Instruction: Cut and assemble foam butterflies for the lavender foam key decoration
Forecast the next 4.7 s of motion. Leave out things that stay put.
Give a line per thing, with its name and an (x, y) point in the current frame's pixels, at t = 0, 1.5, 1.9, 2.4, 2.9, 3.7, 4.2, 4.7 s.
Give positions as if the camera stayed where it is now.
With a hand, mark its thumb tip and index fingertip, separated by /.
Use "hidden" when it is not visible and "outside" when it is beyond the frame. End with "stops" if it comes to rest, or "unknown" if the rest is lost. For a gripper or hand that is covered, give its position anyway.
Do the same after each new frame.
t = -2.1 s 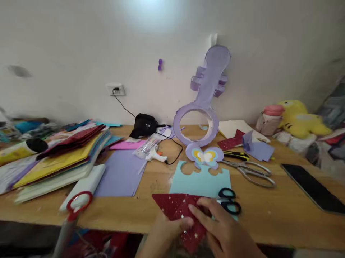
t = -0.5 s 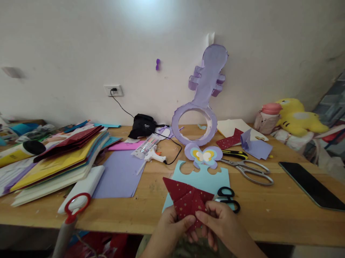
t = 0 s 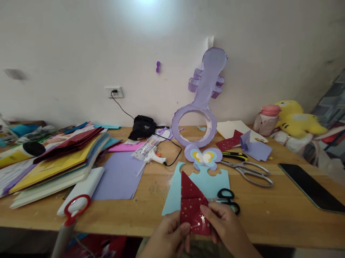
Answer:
red star-patterned paper: (193, 209) (192, 239) (196, 239) (195, 240) (197, 241) (194, 237) (190, 234) (192, 239)
left hand: (196, 221)/(193, 232) (193, 244)/(200, 233) (198, 225)/(200, 216) (195, 216)/(196, 217) (190, 218)/(193, 222) (187, 204)/(191, 216) (187, 199)/(189, 211) (189, 207)/(193, 219)
right hand: (198, 203)/(209, 224) (199, 245)/(204, 249) (202, 226)/(205, 234) (196, 222)/(204, 229) (203, 220)/(212, 241) (197, 230)/(201, 249) unknown

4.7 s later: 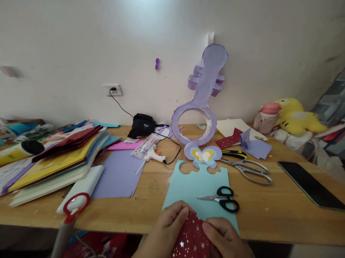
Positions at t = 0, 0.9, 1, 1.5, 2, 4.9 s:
red star-patterned paper: (191, 237) (193, 222) (196, 228) (198, 233) (201, 233) (185, 219)
left hand: (188, 205)/(192, 217) (188, 202)/(180, 219) (190, 206)/(180, 224) (188, 214)/(179, 230) (192, 214)/(180, 221) unknown
right hand: (203, 220)/(210, 247) (196, 227)/(202, 245) (198, 220)/(204, 239) (199, 213)/(199, 226) (204, 207)/(206, 224) (221, 205)/(194, 205)

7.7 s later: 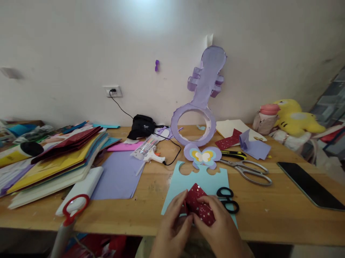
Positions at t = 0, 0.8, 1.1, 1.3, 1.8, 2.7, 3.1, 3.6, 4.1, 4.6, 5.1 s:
red star-patterned paper: (198, 204) (198, 211) (197, 216) (197, 216) (199, 226) (198, 225) (192, 222) (189, 211) (200, 214) (190, 221) (192, 221)
left hand: (190, 215)/(188, 193) (191, 211)/(196, 218) (193, 216)/(197, 215) (197, 218)/(198, 219) (197, 224)/(192, 209) (191, 211)/(190, 242) (182, 211)/(196, 210) (187, 214)/(190, 207) (197, 229)/(200, 214) (182, 212)/(187, 206) (184, 218)/(191, 211)
right hand: (198, 212)/(196, 203) (197, 216)/(198, 211) (205, 210)/(201, 206) (203, 209)/(202, 197) (193, 221)/(193, 222) (195, 214)/(193, 217) (207, 223)/(192, 224) (201, 213)/(201, 210) (203, 213)/(201, 210) (213, 235)/(192, 205) (203, 213)/(195, 213)

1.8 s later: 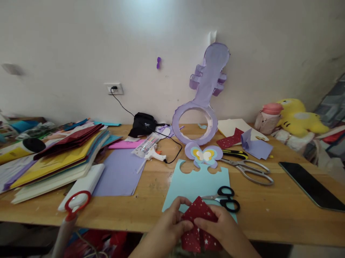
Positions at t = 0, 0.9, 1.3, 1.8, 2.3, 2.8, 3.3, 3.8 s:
red star-patterned paper: (199, 224) (198, 223) (193, 220) (190, 209) (201, 213) (191, 219) (192, 219) (194, 220)
left hand: (198, 222)/(192, 208) (192, 209)/(191, 240) (183, 209)/(197, 208) (188, 212)/(191, 205) (197, 227)/(201, 212) (183, 210)/(188, 204) (185, 216)/(192, 209) (185, 218)/(191, 210)
right hand: (193, 219)/(193, 220) (196, 212)/(193, 215) (208, 222)/(193, 222) (201, 211)/(202, 209) (204, 211)/(201, 208) (214, 233)/(193, 203) (204, 211)/(196, 211) (204, 206)/(197, 208)

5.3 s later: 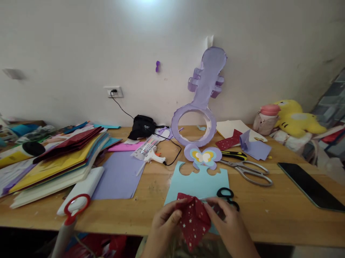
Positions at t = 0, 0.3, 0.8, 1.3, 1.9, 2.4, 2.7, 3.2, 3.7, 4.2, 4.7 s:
red star-patterned paper: (193, 219) (191, 221) (191, 224) (195, 222) (193, 225) (196, 224) (193, 223) (193, 228) (196, 236) (199, 236) (194, 233)
left hand: (182, 210)/(187, 202) (187, 209)/(189, 221) (188, 210)/(192, 215) (192, 223)/(192, 205) (186, 222)/(188, 201) (182, 216)/(183, 206) (185, 212)/(185, 204) (192, 217)/(191, 214) (190, 215)/(186, 235) (192, 228)/(190, 248) (200, 235)/(197, 238)
right hand: (206, 201)/(204, 201) (210, 213)/(193, 204) (207, 217)/(191, 207) (200, 218)/(196, 218) (201, 223)/(195, 214) (202, 208)/(199, 203) (201, 212)/(200, 213) (196, 218)/(197, 222) (198, 215)/(211, 234) (199, 212)/(214, 233) (196, 211)/(206, 234)

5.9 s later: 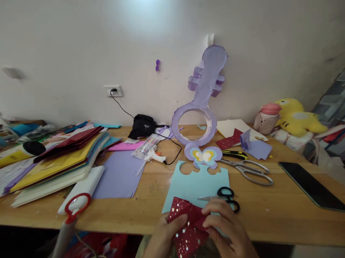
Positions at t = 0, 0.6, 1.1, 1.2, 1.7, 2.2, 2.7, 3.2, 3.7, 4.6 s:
red star-patterned paper: (187, 226) (184, 214) (185, 212) (186, 213) (186, 212) (186, 212) (186, 211) (187, 214) stops
left hand: (189, 215)/(190, 218) (182, 201)/(187, 201) (193, 212)/(190, 212) (194, 215)/(189, 216) (195, 216)/(192, 213) (188, 207)/(190, 204) (193, 210)/(193, 209) (187, 207)/(188, 211) (196, 216)/(195, 216) (193, 216)/(187, 216)
right hand: (208, 224)/(205, 230) (203, 215)/(198, 219) (203, 199)/(200, 203) (197, 198)/(197, 210) (195, 205)/(194, 218) (193, 201)/(196, 217) (193, 202)/(191, 214) (187, 208)/(188, 211) (186, 207)/(187, 209) (197, 201)/(199, 217)

